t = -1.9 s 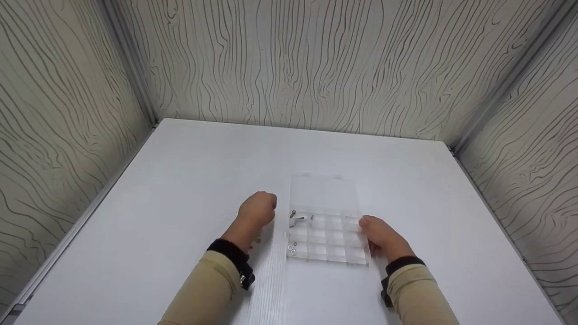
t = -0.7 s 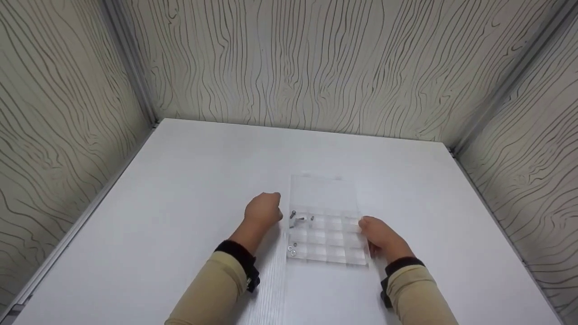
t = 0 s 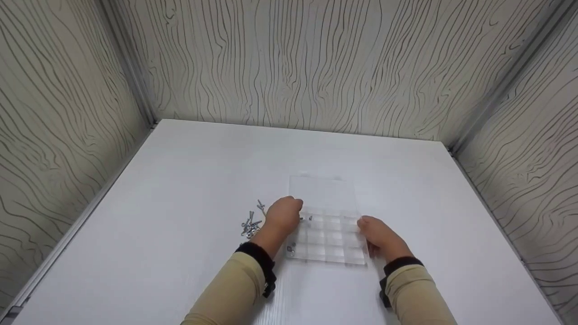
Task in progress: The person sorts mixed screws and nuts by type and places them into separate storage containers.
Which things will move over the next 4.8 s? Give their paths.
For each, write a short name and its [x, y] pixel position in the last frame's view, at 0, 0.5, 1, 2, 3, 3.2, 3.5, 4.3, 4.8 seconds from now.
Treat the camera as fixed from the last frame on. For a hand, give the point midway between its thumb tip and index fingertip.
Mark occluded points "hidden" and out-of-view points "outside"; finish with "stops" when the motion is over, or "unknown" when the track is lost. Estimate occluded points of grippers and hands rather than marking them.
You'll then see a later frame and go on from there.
left hand: [304, 219] [300, 216] [273, 216] [272, 223] [301, 218] [301, 222] [301, 218] [266, 213] [260, 220]

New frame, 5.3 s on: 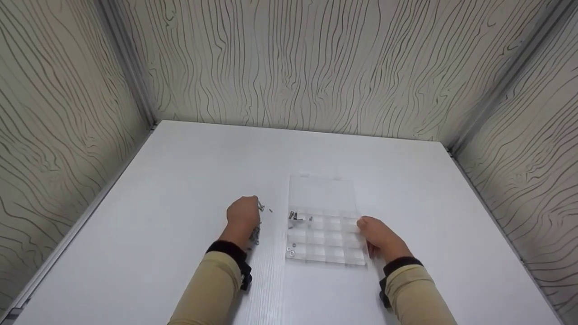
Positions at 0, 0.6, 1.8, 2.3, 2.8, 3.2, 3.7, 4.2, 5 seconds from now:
left hand: [261, 221] [276, 216] [318, 237] [318, 231] [286, 216] [265, 221] [265, 225] [282, 221] [317, 234]

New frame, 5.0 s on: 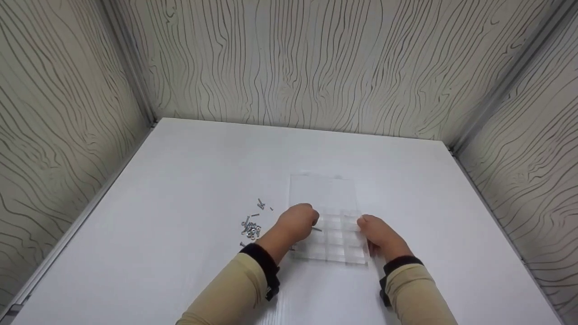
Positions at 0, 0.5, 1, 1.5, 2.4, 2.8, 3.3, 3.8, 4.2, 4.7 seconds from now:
silver screw: [247, 219] [247, 219] hidden hidden hidden hidden [311, 220] [312, 222] hidden hidden
left hand: [317, 232] [319, 229] [285, 214] [257, 222] [266, 221] [289, 220] [317, 228] [316, 232] [293, 220] [265, 223]

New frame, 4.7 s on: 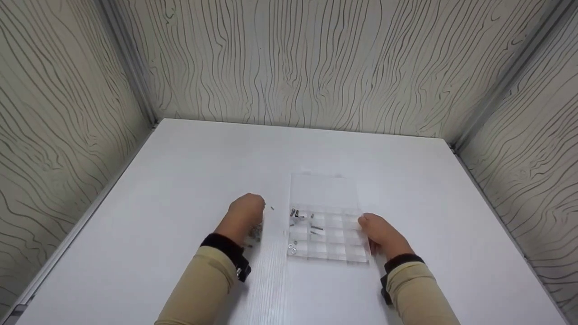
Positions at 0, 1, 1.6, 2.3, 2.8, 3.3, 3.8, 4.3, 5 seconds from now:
silver screw: hidden hidden [291, 211] [314, 219] [314, 224] [311, 230] stops
left hand: [266, 223] [266, 228] [293, 222] [318, 228] [319, 235] [305, 221] [270, 216] [262, 221] [268, 218]

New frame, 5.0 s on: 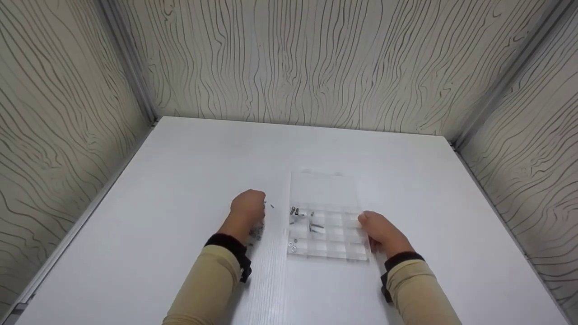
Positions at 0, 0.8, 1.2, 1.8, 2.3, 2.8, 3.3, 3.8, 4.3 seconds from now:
silver screw: hidden [302, 216] [316, 237] [313, 231] hidden hidden hidden hidden hidden
left hand: [268, 217] [305, 226] [317, 245] [317, 243] [287, 213] [269, 210] [266, 215] [268, 213] [281, 212]

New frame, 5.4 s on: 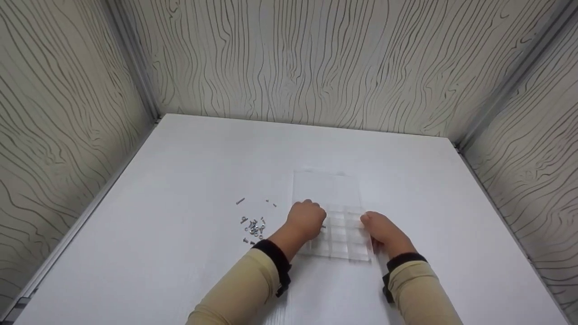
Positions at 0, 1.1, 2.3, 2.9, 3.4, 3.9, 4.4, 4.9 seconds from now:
long silver screw: [240, 200] hidden hidden hidden hidden [324, 226] [320, 230] [320, 230]
left hand: [324, 231] [266, 197] [250, 203] [260, 205] [306, 212] [324, 230] [323, 226] [290, 208]

